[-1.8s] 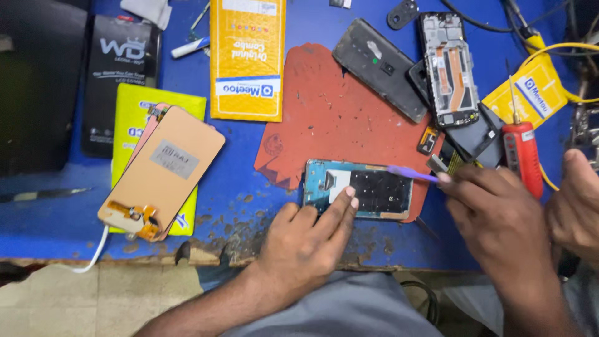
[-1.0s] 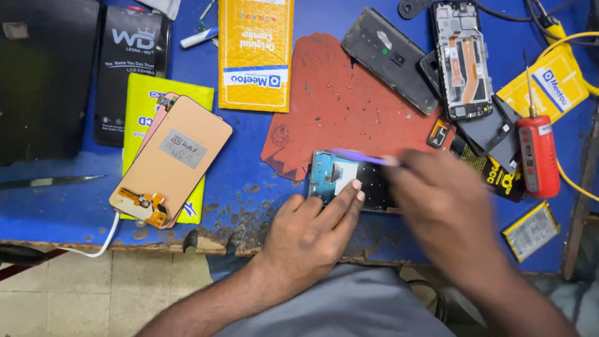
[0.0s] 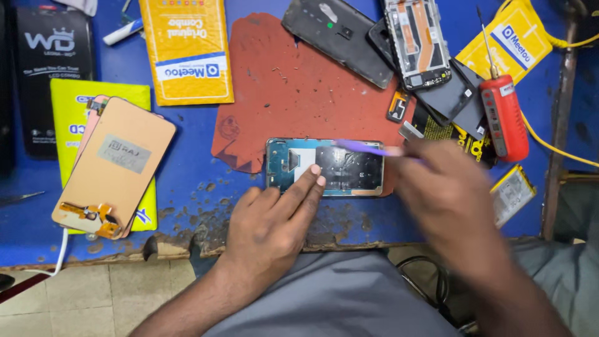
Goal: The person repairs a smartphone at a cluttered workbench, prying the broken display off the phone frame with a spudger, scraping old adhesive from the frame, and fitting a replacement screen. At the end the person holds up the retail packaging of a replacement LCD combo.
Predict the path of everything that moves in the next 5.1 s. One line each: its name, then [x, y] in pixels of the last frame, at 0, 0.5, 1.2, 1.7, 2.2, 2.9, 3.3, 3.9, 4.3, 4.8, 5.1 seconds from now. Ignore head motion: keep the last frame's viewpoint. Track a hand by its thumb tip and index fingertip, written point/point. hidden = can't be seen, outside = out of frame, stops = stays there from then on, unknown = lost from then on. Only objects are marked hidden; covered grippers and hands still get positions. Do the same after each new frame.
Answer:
teal smartphone frame: [326, 168] [326, 167] [331, 173] [326, 175] [326, 178] [341, 188] [355, 140] [346, 120] [354, 136] [372, 172] [361, 186]
purple toothbrush: [388, 152] [421, 205] [365, 204] [351, 206] [462, 198] [436, 187] [468, 155] stops
thin metal blade: [404, 196] [404, 196] [404, 196] [404, 196] [404, 196] [405, 199] [376, 159] [362, 150] [358, 163] hidden hidden
left hand: [300, 213]/[318, 179] [308, 208]/[321, 180] [295, 226]/[313, 159] [288, 219]/[310, 158] [295, 211]/[290, 163] [345, 227]/[318, 150] [349, 124]/[356, 63] [342, 46]/[350, 45] [358, 82]/[359, 50] [383, 245]/[387, 166] [378, 258]/[380, 182]
right hand: [395, 172]/[393, 158] [420, 210]/[430, 204] [365, 222]/[363, 210] [356, 226]/[356, 215] [451, 198]/[458, 186] [408, 198]/[423, 200] [387, 167]/[388, 162] [376, 156]/[374, 146] [372, 173]/[366, 161] [370, 173]/[370, 160] [366, 184]/[369, 178]

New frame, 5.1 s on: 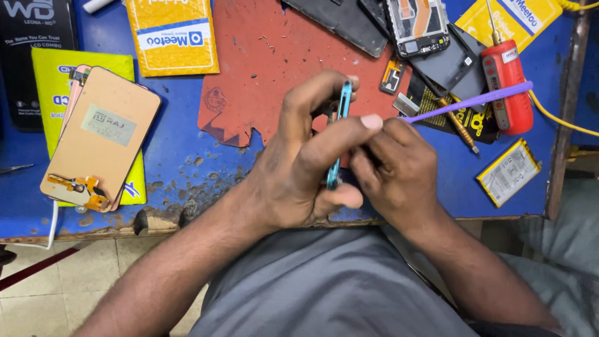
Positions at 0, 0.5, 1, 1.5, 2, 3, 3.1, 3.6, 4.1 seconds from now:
teal smartphone frame: [339, 133] [326, 154] [322, 163] [315, 150] [332, 149] [324, 167] stops
thin metal blade: hidden hidden hidden [338, 160] [346, 127] [340, 134] [339, 143] [336, 151] [335, 168]
left hand: [358, 209]/[358, 128] [336, 230]/[346, 154] [344, 234]/[343, 166] [337, 214]/[327, 149] [352, 197]/[348, 181] [327, 230]/[324, 238] [329, 233]/[327, 243] [324, 232]/[321, 241] [325, 231]/[317, 238]
right hand: [356, 148]/[359, 140] [352, 160]/[355, 151] [352, 181]/[354, 172] [349, 165]/[346, 151] [353, 134]/[356, 123] [350, 138]/[349, 129] [351, 144]/[349, 136] [349, 153]/[347, 142] [346, 168]/[345, 160]

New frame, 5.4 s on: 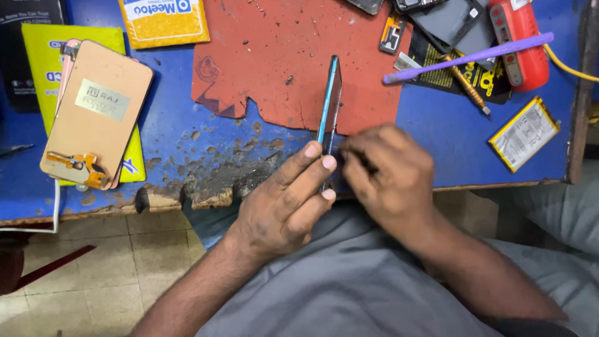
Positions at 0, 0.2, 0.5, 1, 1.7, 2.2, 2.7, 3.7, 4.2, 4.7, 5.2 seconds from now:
teal smartphone frame: [328, 120] [331, 120] [330, 123] [333, 127] [290, 139] [317, 134] [284, 101] [279, 102] [280, 102] [285, 120] [276, 112]
thin metal blade: [339, 154] [338, 166] [338, 183] [337, 211] [396, 138] [317, 119] [260, 125] [263, 111] [263, 120] [279, 85] [266, 97]
left hand: [325, 187]/[324, 191] [323, 188]/[325, 191] [333, 192]/[327, 193] [332, 195]/[334, 194] [302, 214]/[248, 124] [252, 152]/[285, 55] [235, 132]/[282, 58] [242, 138]/[283, 61] [242, 140]/[284, 64] [248, 144]/[284, 73] [235, 133]/[277, 65]
right hand: [348, 155]/[348, 147] [342, 179]/[344, 169] [345, 186]/[345, 176] [343, 216]/[340, 210] [404, 153]/[403, 132] [330, 127]/[330, 111] [277, 126]/[273, 110] [278, 113]/[281, 100] [279, 121]/[280, 108] [293, 90]/[294, 79] [281, 100]/[282, 89]

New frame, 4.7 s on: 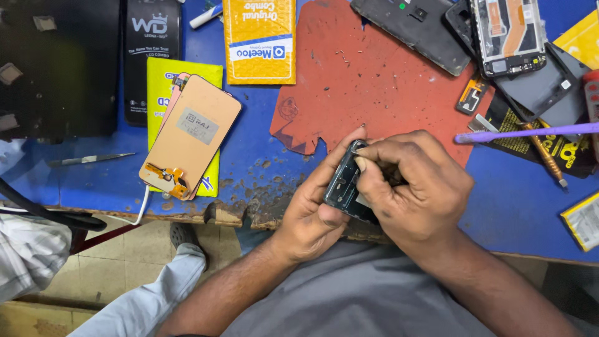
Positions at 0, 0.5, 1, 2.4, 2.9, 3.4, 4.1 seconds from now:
teal smartphone frame: [356, 187] [351, 181] [351, 184] [348, 184] [348, 187] [362, 190] [338, 211]
purple toothbrush: [536, 132] [536, 132] [536, 132] [536, 132] [536, 132] [536, 132] [483, 143]
thin metal blade: [356, 155] [342, 164] [349, 152] [343, 160] [348, 148] [381, 160] [430, 177]
left hand: [325, 215]/[358, 135] [317, 207]/[353, 129] [319, 212]/[353, 135] [315, 212]/[352, 136] [314, 214]/[348, 140] [309, 217]/[339, 133] [344, 189]/[357, 130]
right hand: [367, 159]/[371, 151] [355, 167]/[359, 160] [361, 160]/[365, 150] [356, 164]/[362, 157] [362, 153]/[367, 146] [391, 163]/[401, 158] [478, 145]/[479, 129]

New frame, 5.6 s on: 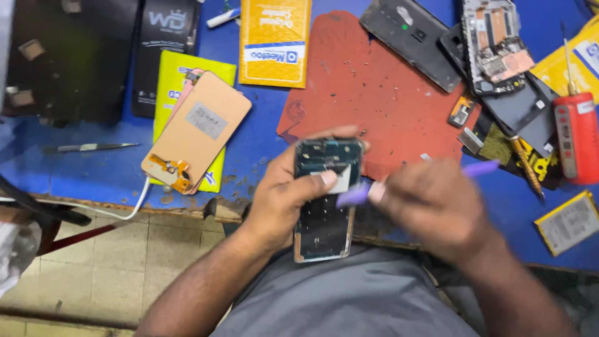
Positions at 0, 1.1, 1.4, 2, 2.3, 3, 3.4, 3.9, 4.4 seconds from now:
teal smartphone frame: [327, 201] [334, 220] [333, 219] [337, 246] [334, 249] [317, 174] [328, 157] [270, 128] [222, 138]
purple toothbrush: [416, 183] [468, 139] [515, 106] [488, 118] [486, 134] [443, 129] [351, 146] [313, 192] [314, 148]
left hand: [333, 178]/[349, 133] [351, 211]/[369, 149] [351, 213]/[373, 150] [321, 168]/[389, 197] [311, 165]/[387, 204] [261, 117]/[332, 101] [266, 131]/[331, 78] [164, 116]/[235, 46] [154, 112]/[173, 53]
right hand: [390, 188]/[396, 191] [410, 180]/[415, 172] [443, 163]/[442, 161] [394, 158]/[388, 138] [392, 147]/[393, 139] [423, 140]/[417, 126] [353, 164]/[359, 156] [330, 216]/[317, 190] [330, 163]/[317, 142]

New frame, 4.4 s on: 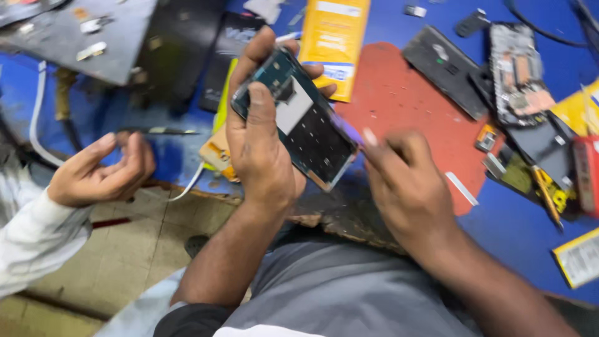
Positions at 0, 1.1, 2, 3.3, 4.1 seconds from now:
teal smartphone frame: [298, 120] [317, 168] [441, 191] [422, 122] [393, 136]
purple toothbrush: [363, 142] [92, 208] hidden hidden hidden
left hand: [258, 90]/[272, 51] [288, 127]/[319, 104] [330, 93]/[340, 86] [449, 142]/[402, 53] [411, 163]/[380, 85]
right hand: [372, 159]/[365, 138] [148, 257]/[85, 250] [483, 190]/[475, 145] [410, 207]/[443, 153] [387, 204]/[413, 149]

